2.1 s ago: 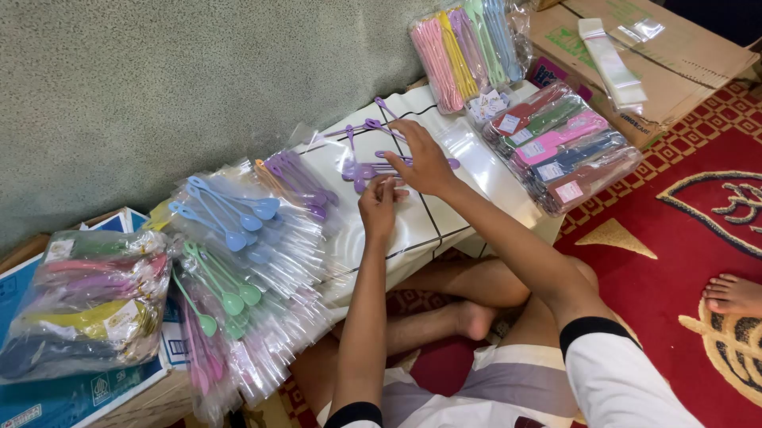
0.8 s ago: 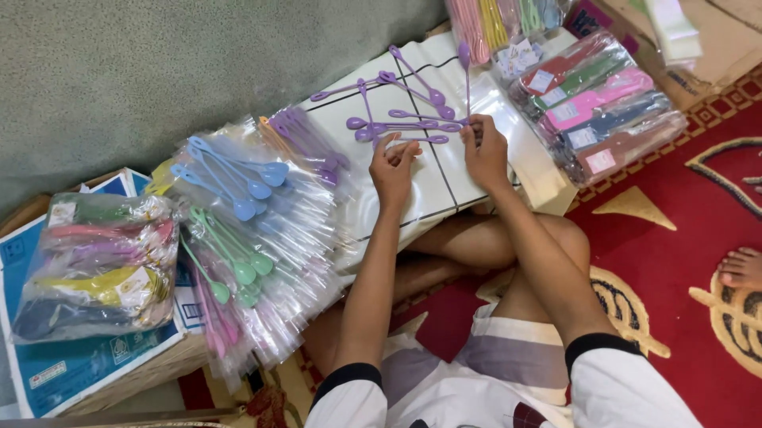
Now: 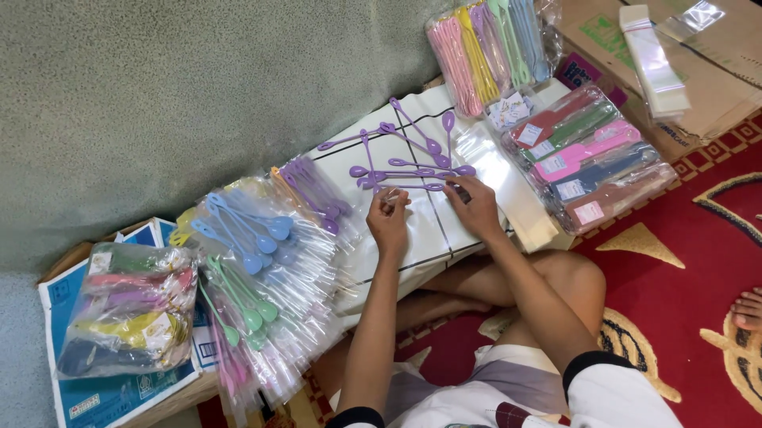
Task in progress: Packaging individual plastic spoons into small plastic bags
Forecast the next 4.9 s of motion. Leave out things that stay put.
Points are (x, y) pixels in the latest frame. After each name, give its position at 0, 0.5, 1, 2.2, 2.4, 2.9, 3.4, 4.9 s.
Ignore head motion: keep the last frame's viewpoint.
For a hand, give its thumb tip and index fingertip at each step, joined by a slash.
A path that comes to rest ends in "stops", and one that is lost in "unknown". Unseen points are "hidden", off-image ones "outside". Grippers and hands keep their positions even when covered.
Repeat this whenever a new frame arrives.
purple plastic spoon: (450, 152) (459, 167) (450, 192) (440, 199) (439, 211) (436, 212) (435, 211) (419, 191)
small clear plastic bag: (383, 199) (373, 196) (383, 196) (389, 198) (389, 197) (394, 199) (398, 196) (415, 190)
left hand: (406, 192)/(397, 189) (393, 196)/(397, 188) (394, 193)/(398, 187) (409, 196)/(401, 191) (407, 193)/(399, 189) (405, 193)/(397, 190) (411, 193)/(398, 187) (450, 213)/(440, 209)
right hand: (445, 186)/(443, 177) (453, 186)/(448, 177) (444, 182)/(445, 182) (449, 208)/(446, 208) (455, 225)/(453, 225) (453, 225)/(452, 224) (455, 223)/(453, 222) (447, 216)/(444, 200)

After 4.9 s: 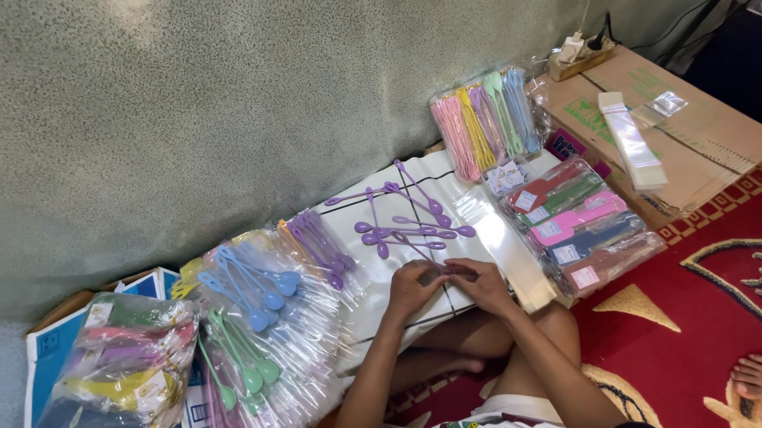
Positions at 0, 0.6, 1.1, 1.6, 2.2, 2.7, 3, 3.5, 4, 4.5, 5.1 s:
purple plastic spoon: (421, 253) (430, 251) (435, 251) (433, 249) (405, 231) (409, 234) (424, 237) (414, 239) (395, 211) (318, 245) hidden
small clear plastic bag: (418, 252) (423, 246) (434, 250) (432, 247) (404, 224) (408, 229) (425, 232) (412, 249) (395, 211) (318, 245) hidden
left hand: (451, 276)/(441, 271) (451, 282)/(404, 237) (441, 279)/(446, 261) (443, 283)/(445, 267) (415, 271)/(401, 270) (412, 273)/(404, 258) (416, 276)/(413, 261) (411, 274)/(397, 263) (398, 269)/(396, 263) (404, 275)/(396, 262) (418, 275)/(415, 266)
right hand: (448, 278)/(444, 262) (445, 273)/(446, 261) (445, 279)/(444, 258) (451, 270)/(449, 249) (450, 271)/(447, 253) (446, 269)/(444, 260) (421, 257)/(422, 245) (411, 264)/(412, 252) (394, 246)/(395, 225) (333, 266)/(330, 248) (479, 240)/(478, 225)

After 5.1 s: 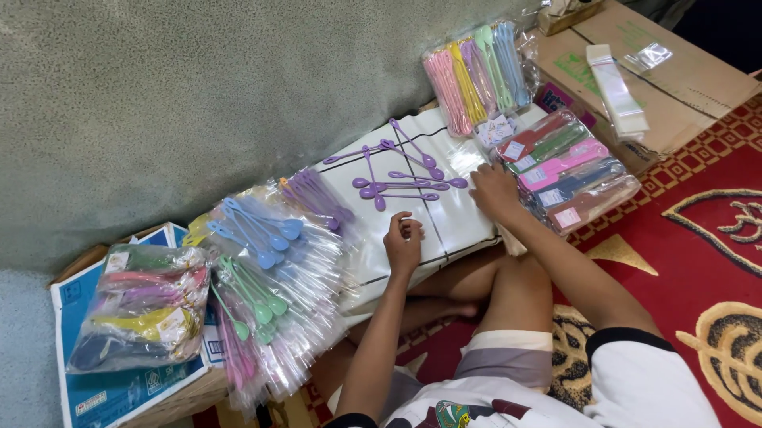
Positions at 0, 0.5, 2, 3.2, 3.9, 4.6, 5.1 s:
purple plastic spoon: (411, 141) (411, 141) (411, 141) (411, 141) (399, 128) hidden hidden
purple plastic spoon: (412, 158) (412, 158) (412, 158) (412, 158) (382, 150) hidden hidden
purple plastic spoon: (427, 180) (427, 180) (406, 175) (415, 186) hidden hidden hidden
left hand: (413, 225)/(411, 216) (413, 223)/(411, 214) (414, 223)/(407, 213) (416, 219)/(407, 214) (425, 225)/(420, 217) (389, 216)/(408, 220) (368, 223)/(405, 220)
right hand: (473, 192)/(472, 178) (477, 181)/(478, 181) (432, 191)/(427, 184) (437, 183)/(436, 178) (387, 153)/(381, 132) (412, 174)/(405, 167) (387, 220)/(377, 216)

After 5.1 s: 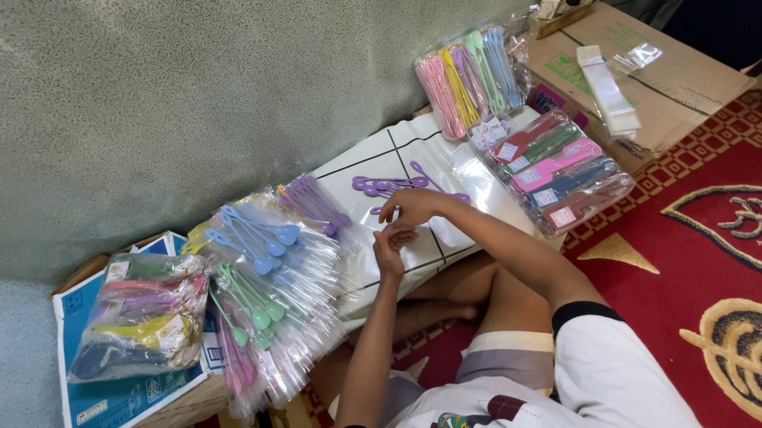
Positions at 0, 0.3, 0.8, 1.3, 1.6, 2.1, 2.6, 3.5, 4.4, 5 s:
purple plastic spoon: hidden hidden hidden hidden hidden hidden (432, 191) (432, 217) (427, 216) (408, 226)
small clear plastic bag: (399, 216) (388, 195) (368, 153) (399, 233) (394, 225) (391, 225) (399, 227) (382, 230) stops
left hand: (372, 231)/(409, 227) (378, 230)/(412, 230) (383, 230)/(403, 218) (408, 227)/(402, 226) (405, 227)/(388, 219) (402, 223)/(385, 216) (419, 225)/(410, 221) (394, 223)/(386, 223) stops
right hand: (391, 228)/(381, 223) (395, 193)/(379, 183) (386, 184)/(372, 176) (434, 213)/(427, 198) (433, 206)/(433, 204) (442, 195)/(442, 194) (446, 201)/(439, 195) (443, 206)/(459, 212) (437, 209)/(452, 211) (430, 228)/(429, 225)

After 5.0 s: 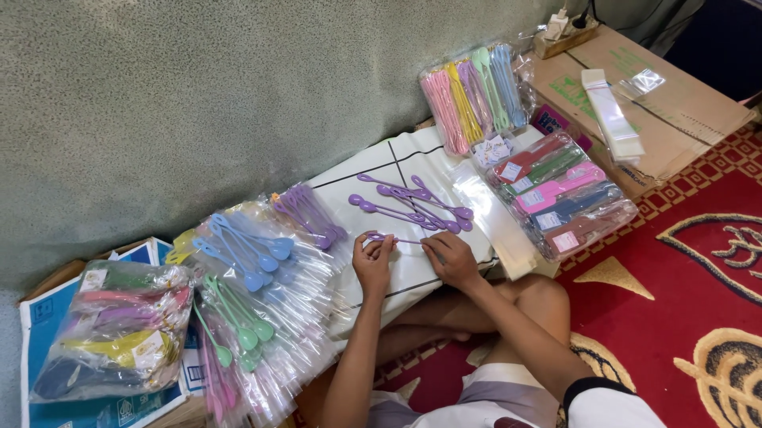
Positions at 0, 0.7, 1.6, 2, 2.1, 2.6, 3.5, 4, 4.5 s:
purple plastic spoon: (400, 240) (379, 235) (395, 203) (403, 197) (411, 195) (438, 203) (425, 196) stops
small clear plastic bag: (373, 240) (366, 229) (386, 185) (401, 194) (410, 186) (438, 203) (422, 206) stops
left hand: (392, 237)/(375, 233) (388, 238)/(382, 232) (413, 248)/(397, 223) (408, 244)/(401, 226) (404, 242)/(400, 227) (412, 245)/(410, 235) stops
right hand: (422, 243)/(421, 240) (394, 253)/(399, 242) (413, 236)/(416, 217) (413, 240)/(415, 219) (413, 244)/(415, 220) (416, 232)/(421, 223) (413, 235)/(415, 243) (416, 232)/(419, 222) (419, 236)/(421, 226)

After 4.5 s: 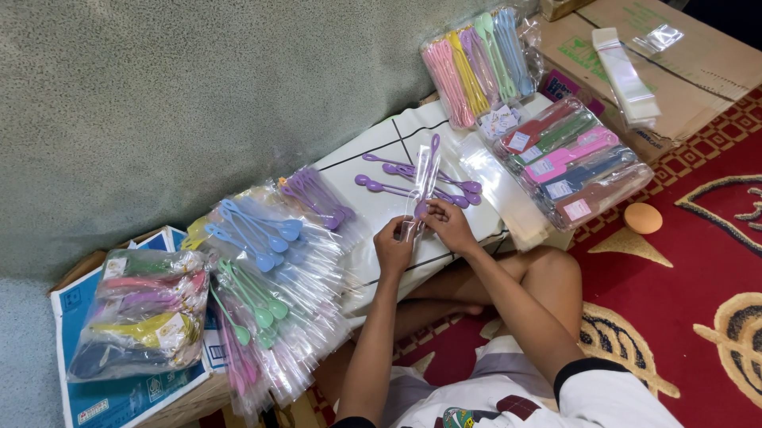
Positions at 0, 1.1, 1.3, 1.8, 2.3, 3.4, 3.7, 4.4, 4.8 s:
purple plastic spoon: (427, 175) (317, 206) (315, 204) hidden hidden hidden hidden hidden hidden
small clear plastic bag: (424, 184) (317, 206) (315, 204) hidden hidden hidden hidden hidden hidden
small clear plastic bag: hidden hidden hidden hidden (490, 177) (435, 177) (391, 194) (380, 213) (380, 212)
left hand: (415, 221)/(412, 218) (407, 221)/(409, 226) (408, 220)/(410, 225) (411, 222)/(411, 224) (413, 221)/(414, 220) (413, 219)/(416, 220) (405, 218)/(407, 215) (387, 213)/(385, 209) (388, 215)/(385, 209)
right hand: (424, 214)/(426, 203) (346, 220)/(337, 212) (340, 220)/(330, 210) (355, 201)/(356, 185) (491, 194)/(488, 176) (422, 174)/(417, 168) (385, 179)/(380, 172) (424, 199)/(423, 196) (426, 195)/(427, 196)

